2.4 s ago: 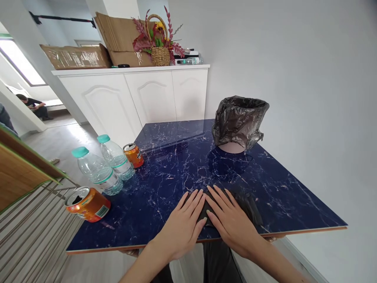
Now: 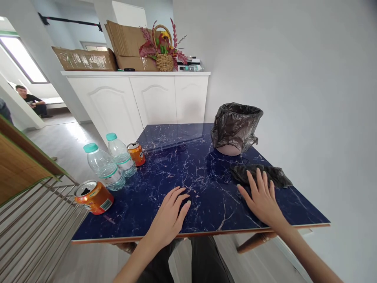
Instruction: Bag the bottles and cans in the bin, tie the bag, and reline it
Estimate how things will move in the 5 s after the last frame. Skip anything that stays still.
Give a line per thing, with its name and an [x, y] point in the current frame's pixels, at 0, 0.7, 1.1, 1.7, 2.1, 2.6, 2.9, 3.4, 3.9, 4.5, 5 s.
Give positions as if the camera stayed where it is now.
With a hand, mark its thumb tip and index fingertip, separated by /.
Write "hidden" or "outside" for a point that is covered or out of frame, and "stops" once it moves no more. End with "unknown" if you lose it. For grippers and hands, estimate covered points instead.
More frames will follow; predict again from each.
mauve plastic bin: [234, 132] [234, 132] [234, 132] [234, 132] [234, 132] [234, 132] [230, 133] [218, 142] [202, 181] stops
translucent black bin liner: [236, 126] [236, 126] [236, 126] [236, 126] [236, 126] [236, 126] [228, 128] [218, 137] [203, 178] [206, 179] [206, 179]
left hand: [188, 205]/[191, 198] [183, 198]/[187, 196] [183, 198]/[186, 202] [183, 198]/[186, 202] [183, 198]/[185, 203] [182, 199]/[185, 204] [181, 199]/[184, 205] [180, 200]/[184, 206] [168, 197]/[172, 203] [116, 135]/[114, 129] [127, 140]/[123, 138]
right hand: [240, 190]/[248, 172] [232, 200]/[227, 189] [234, 200]/[227, 190] [234, 200]/[227, 190] [234, 199]/[227, 189] [236, 173]/[229, 163] [233, 119]/[235, 110] [223, 130]/[223, 131] [222, 180]/[213, 169] [247, 192]/[244, 203] [246, 195]/[241, 204]

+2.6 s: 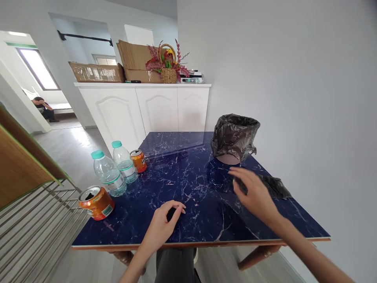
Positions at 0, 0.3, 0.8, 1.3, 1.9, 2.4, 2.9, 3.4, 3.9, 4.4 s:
mauve plastic bin: [234, 141] [230, 143] [218, 152] [202, 191] stops
translucent black bin liner: [234, 137] [229, 138] [218, 147] [202, 188] [208, 190] stops
clear bottle with teal cap: [125, 163] [125, 163] [125, 163] [125, 163] [125, 163] [129, 167] [165, 83] [190, 156] [188, 160] hidden
left hand: [182, 206]/[185, 212] [181, 207]/[184, 213] [181, 208]/[184, 214] [169, 205]/[173, 211] [124, 144]/[122, 138] [133, 148]/[129, 145] [160, 64]/[148, 26] [200, 158]/[197, 143] [197, 168]/[193, 165] [130, 131]/[124, 126]
right hand: [235, 182]/[228, 173] [232, 130]/[235, 122] [222, 141]/[223, 142] [219, 190]/[211, 178] [245, 202]/[243, 213] [244, 205]/[241, 214] [244, 203]/[240, 211] stops

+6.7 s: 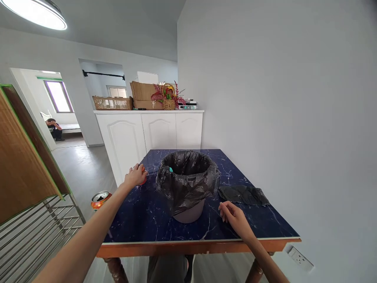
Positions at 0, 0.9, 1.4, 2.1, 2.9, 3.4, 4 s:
orange soda can: [140, 178] [189, 167] [187, 174] [187, 174] [187, 174] hidden hidden
orange soda can: [101, 203] [101, 203] [101, 203] [119, 206] [177, 150] [190, 171] [189, 170]
left hand: [147, 171]/[145, 166] [178, 149]/[170, 137] [123, 179]/[114, 166] [129, 193]/[125, 195] [171, 135]/[171, 141] [161, 155]/[159, 160] [163, 162]/[162, 162]
right hand: [221, 204]/[220, 212] [222, 204]/[220, 211] [222, 205]/[220, 213] [222, 206]/[221, 214] [223, 205]/[221, 213] [221, 206]/[220, 213] [214, 163]/[215, 169]

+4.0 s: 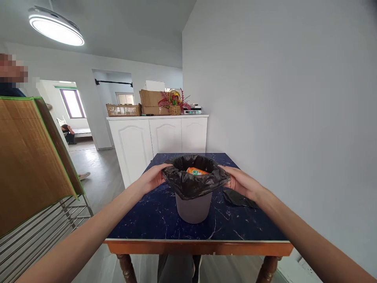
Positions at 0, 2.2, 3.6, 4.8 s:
translucent black bin liner: [194, 181] [139, 166] [148, 216] [162, 231]
right hand: [220, 166]/[221, 171] [203, 105]/[211, 107] [212, 176]/[204, 175] [169, 213]/[169, 196]

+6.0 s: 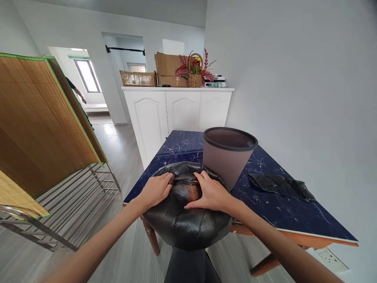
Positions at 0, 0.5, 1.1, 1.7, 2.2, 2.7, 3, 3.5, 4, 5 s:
translucent black bin liner: [186, 206] [187, 206] [187, 193] [196, 205] [194, 201] [191, 206] [192, 208] [198, 213] stops
left hand: [169, 184]/[172, 185] [171, 186]/[173, 185] [162, 145]/[167, 156] [190, 188]/[192, 187] [176, 167]/[180, 168] [184, 168]/[182, 179] [184, 167]/[187, 177] [194, 196]/[175, 161] [185, 190]/[188, 188] [206, 171]/[203, 181]
right hand: [186, 209]/[191, 174] [186, 208]/[191, 174] [207, 156]/[200, 153] [214, 153]/[209, 150] [201, 155]/[196, 163] [181, 167]/[185, 174] [180, 188]/[184, 187] [187, 162]/[179, 180] [193, 185]/[197, 195] [204, 177]/[196, 172]

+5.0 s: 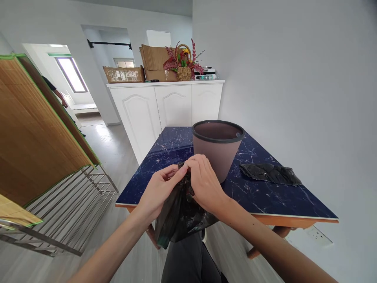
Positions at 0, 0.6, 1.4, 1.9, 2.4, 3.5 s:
translucent black bin liner: [184, 211] [182, 205] [173, 204] [197, 223] hidden [252, 142]
left hand: [189, 167]/[188, 177] [166, 163]/[167, 170] [156, 170]/[156, 171] [151, 170]/[156, 175] [171, 174]/[168, 174] [173, 171]/[170, 173]
right hand: [190, 173]/[181, 168] [201, 193]/[176, 183] [177, 198]/[177, 186] [215, 198]/[216, 203] unknown

